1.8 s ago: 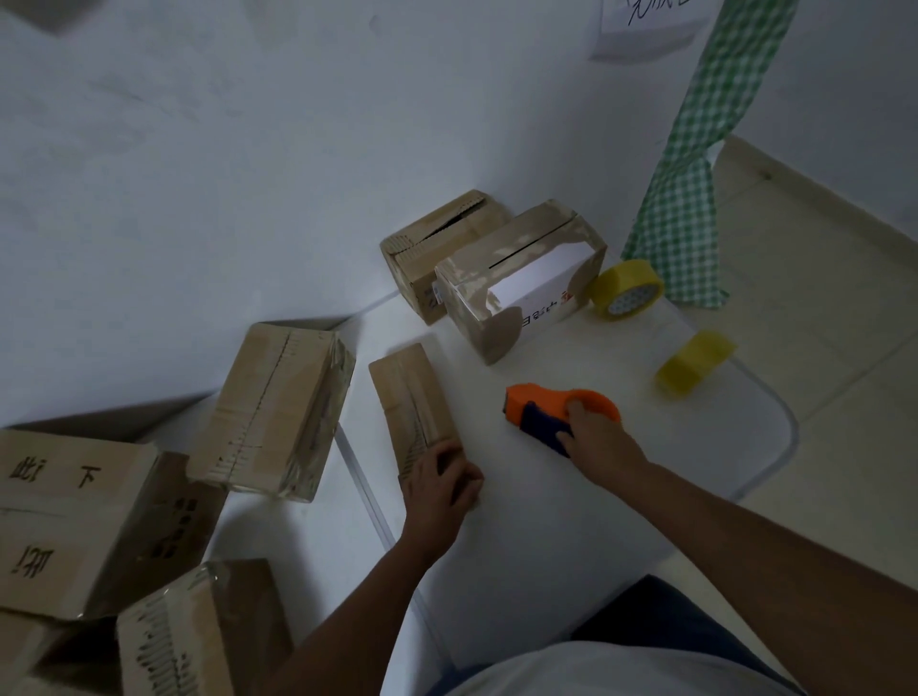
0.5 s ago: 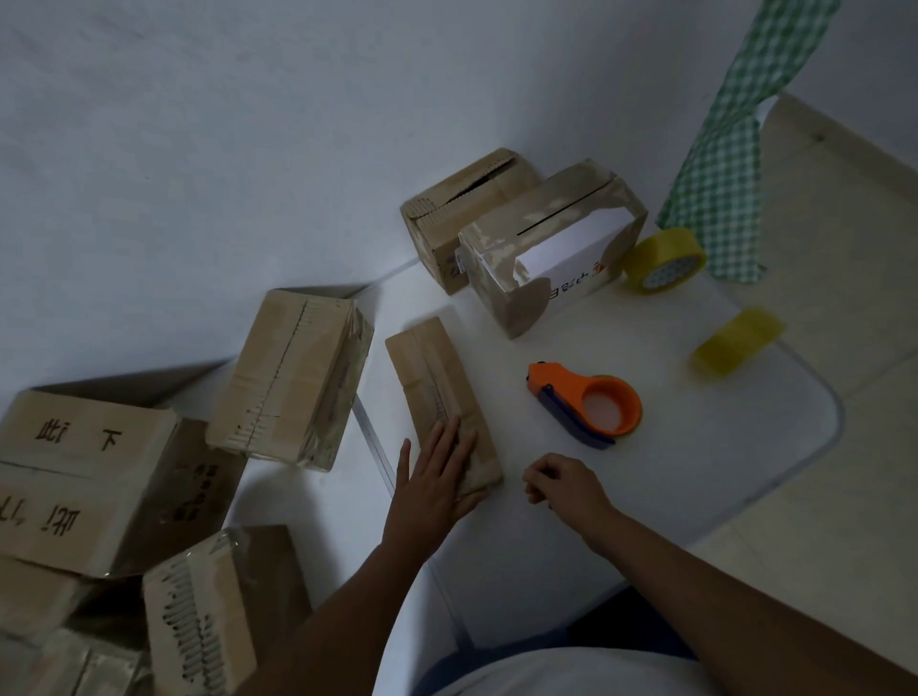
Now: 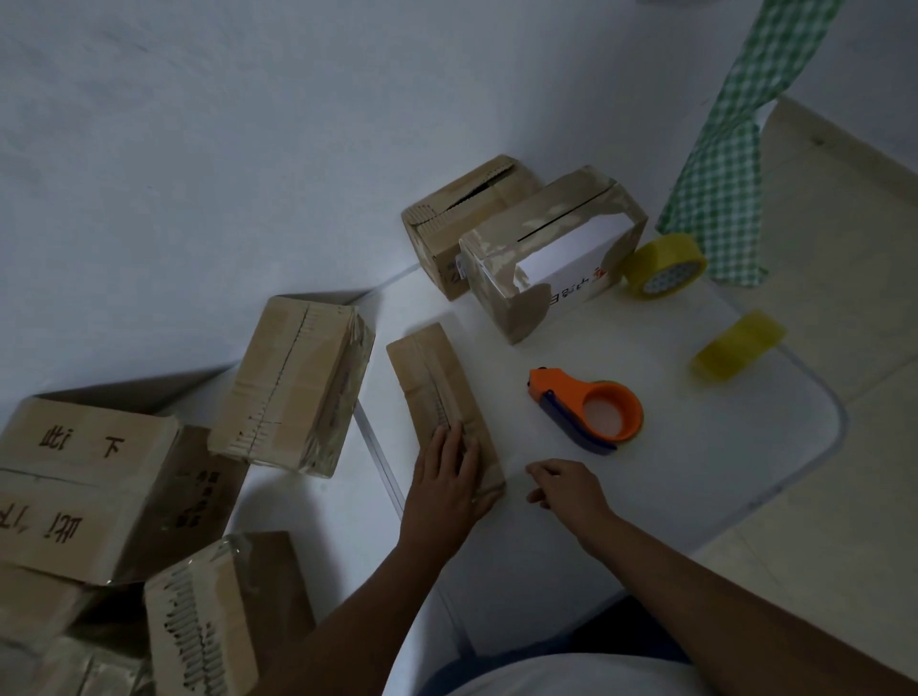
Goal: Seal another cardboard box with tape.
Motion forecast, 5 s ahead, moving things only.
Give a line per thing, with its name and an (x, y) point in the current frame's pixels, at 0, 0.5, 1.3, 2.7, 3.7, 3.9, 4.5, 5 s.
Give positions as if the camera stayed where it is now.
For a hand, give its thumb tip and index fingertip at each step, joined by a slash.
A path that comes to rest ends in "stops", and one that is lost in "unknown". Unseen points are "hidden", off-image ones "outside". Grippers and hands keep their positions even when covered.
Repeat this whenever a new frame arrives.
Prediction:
long narrow cardboard box: (445, 412) (443, 412) (444, 411) (451, 424) (468, 430) stops
left hand: (498, 493)/(469, 455) (484, 502)/(468, 444) (483, 500)/(470, 445) (399, 497)/(411, 506) (430, 524)/(437, 533) (440, 520)/(444, 529) (435, 525)/(447, 518) (461, 534)/(444, 511)
right hand: (534, 467)/(524, 472) (524, 472)/(522, 480) (521, 474)/(514, 461) (478, 519)/(459, 466) (503, 557)/(456, 485) (502, 567)/(457, 484) (498, 560)/(453, 483) (495, 560)/(451, 484)

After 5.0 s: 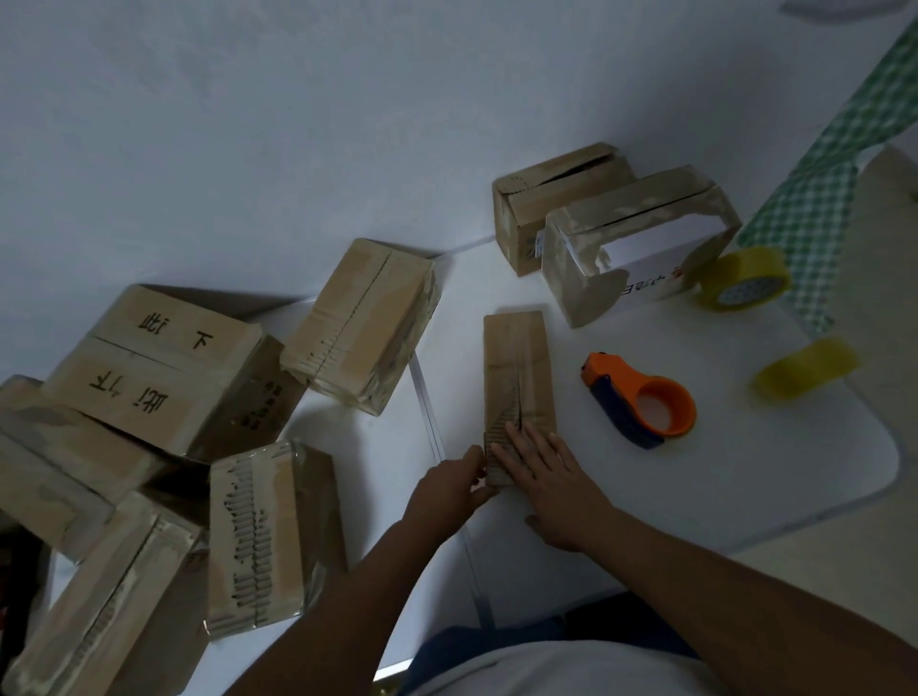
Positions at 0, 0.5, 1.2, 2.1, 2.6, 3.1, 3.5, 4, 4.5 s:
long narrow cardboard box: (519, 396) (518, 396) (487, 409) (482, 417) (506, 394) (516, 384) (515, 383) (511, 362) (509, 365)
orange and blue tape dispenser: (638, 399) (638, 399) (638, 399) (638, 399) (638, 399) (639, 397) (637, 396) (618, 420) (611, 428)
left hand: (498, 486)/(485, 464) (487, 481)/(473, 441) (459, 453)/(502, 403) (517, 470)/(504, 415) (551, 474)/(531, 406) (545, 471)/(536, 404) (529, 469)/(529, 415) (541, 399)/(540, 378) (548, 384)/(557, 395)
right hand: (523, 520)/(498, 438) (503, 492)/(494, 425) (568, 434)/(583, 387) (557, 445)/(561, 407) (578, 472)/(573, 440) (625, 433)/(619, 409) (623, 410)/(639, 416) (651, 398)/(648, 418) (618, 392)/(632, 415)

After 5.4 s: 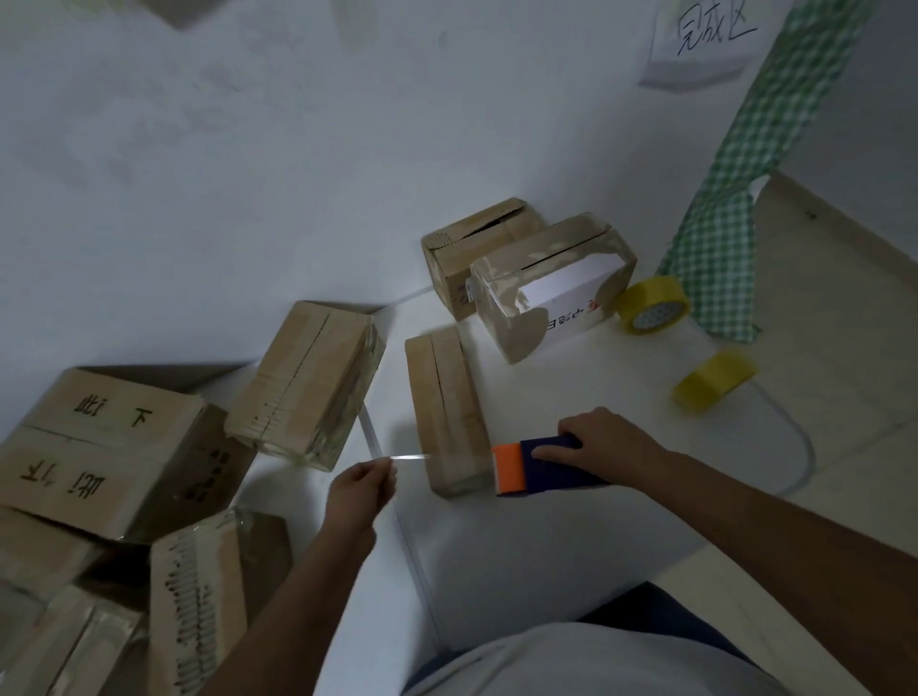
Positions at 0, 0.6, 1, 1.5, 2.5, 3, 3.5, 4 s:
orange and blue tape dispenser: (554, 465) (562, 445) (558, 449) (547, 468) (555, 470) (578, 461) (566, 418) (567, 422)
left hand: (393, 466)/(399, 467) (413, 489)/(414, 489) (433, 475)/(414, 480) (430, 468)/(411, 470) (479, 459)/(482, 421) (478, 458)/(480, 424) (465, 450)/(471, 418) (460, 463)/(463, 439)
right hand: (531, 446)/(566, 449) (532, 430)/(573, 423) (526, 433)/(568, 428) (518, 451)/(560, 448) (532, 449)/(563, 438) (546, 437)/(576, 435) (560, 418)/(557, 409) (500, 463)/(496, 473)

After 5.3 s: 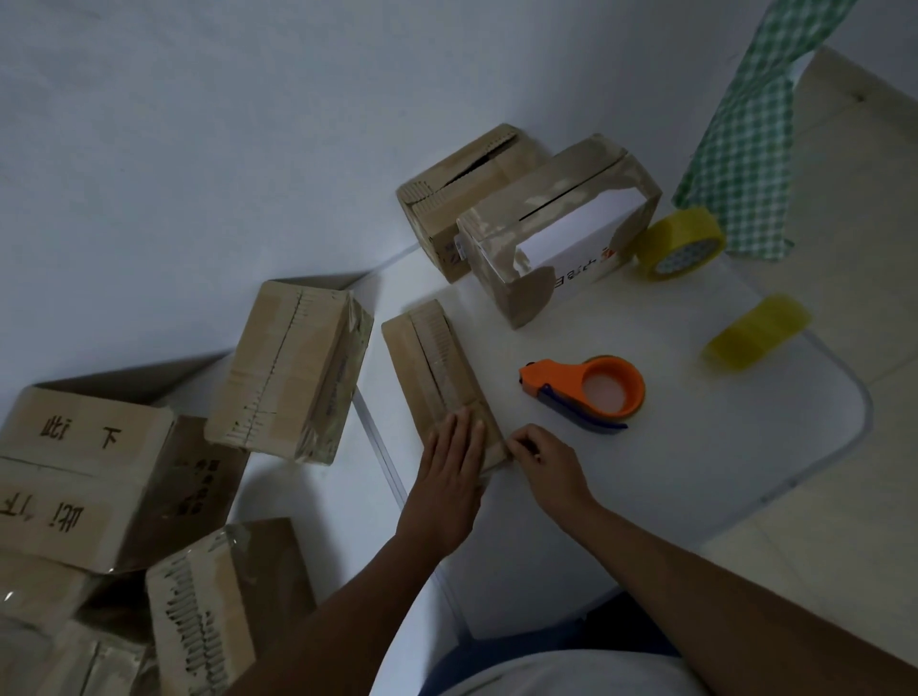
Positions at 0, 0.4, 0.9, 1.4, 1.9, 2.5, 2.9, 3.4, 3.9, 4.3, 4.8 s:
long narrow cardboard box: (443, 387) (442, 387) (441, 389) (449, 391) (446, 393) (449, 394) (451, 393) (452, 392) (448, 395) (447, 395) (407, 484)
left hand: (485, 487)/(475, 424) (467, 498)/(476, 424) (476, 502)/(476, 424) (487, 494)/(480, 427) (393, 481)/(413, 488) (420, 495)/(426, 492) (433, 484)/(439, 481) (428, 476)/(433, 469) (449, 492)/(438, 465) (442, 479)/(419, 439) (380, 465)/(358, 443)
right hand: (511, 444)/(509, 454) (504, 436)/(505, 440) (510, 474)/(505, 430) (516, 477)/(507, 441) (459, 496)/(445, 436) (440, 492)/(430, 438) (461, 501)/(427, 437) (472, 506)/(426, 437) (470, 489)/(418, 436) (453, 461)/(427, 413) (417, 466)/(421, 437)

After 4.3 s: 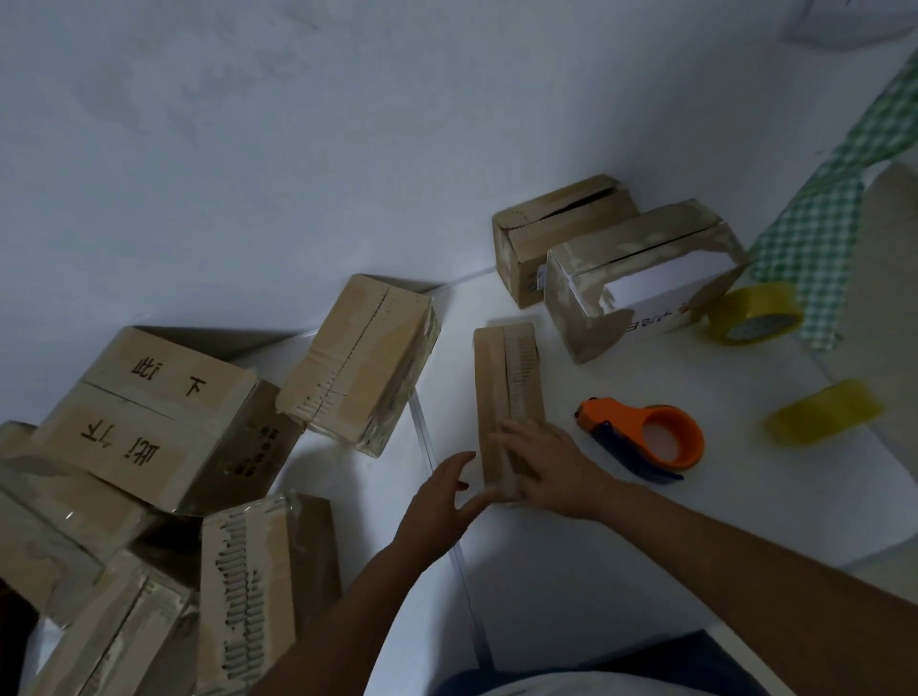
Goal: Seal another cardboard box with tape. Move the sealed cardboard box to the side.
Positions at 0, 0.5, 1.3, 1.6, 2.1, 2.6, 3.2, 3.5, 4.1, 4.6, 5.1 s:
long narrow cardboard box: (511, 410) (457, 491) (394, 551) (409, 528) stops
orange and blue tape dispenser: (641, 438) (641, 438) (637, 436) (636, 437) (656, 412) (754, 304) (697, 335) (655, 378) (653, 428) (657, 432) (682, 436)
cardboard box with large white label: (644, 280) (644, 280) (644, 280) (644, 280) (644, 280) (644, 275) (590, 342) (604, 419) (632, 476) stops
left hand: (499, 489)/(475, 448) (438, 464)/(418, 439) (430, 566)/(436, 533) (454, 522)/(465, 513) (555, 419)/(554, 382) (628, 309)/(607, 249) (545, 373)/(540, 313) (537, 446)/(558, 378) (557, 404)/(570, 425) (588, 412)/(597, 424) (490, 375)/(500, 381)
right hand: (508, 474)/(490, 424) (478, 471)/(479, 446) (626, 485)/(620, 455) (630, 472)/(648, 440) (695, 415)/(686, 421) (807, 283)/(828, 327) (743, 304)/(770, 353) (689, 339)/(737, 387) (683, 401)/(703, 445) (684, 401)/(694, 439) (687, 400)/(724, 430)

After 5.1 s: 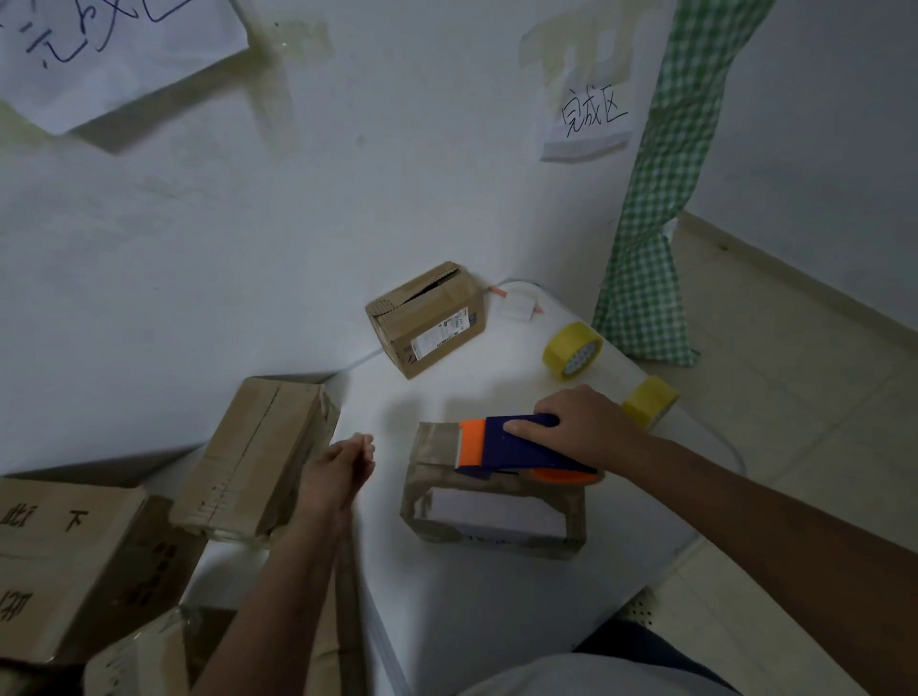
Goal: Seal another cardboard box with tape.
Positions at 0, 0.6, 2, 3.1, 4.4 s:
orange and blue tape dispenser: (526, 451) (526, 460) (523, 464) (551, 488) (544, 513)
cardboard box with large white label: (493, 494) (493, 494) (497, 488) (456, 468) (416, 444)
left hand: (367, 438)/(379, 442) (385, 461)/(388, 464) (429, 443)/(430, 450) (457, 436)/(420, 399) (454, 463)/(439, 423)
right hand: (503, 417)/(544, 436) (496, 432)/(537, 444) (490, 438)/(543, 444) (527, 458)/(577, 478) (537, 487)/(579, 519)

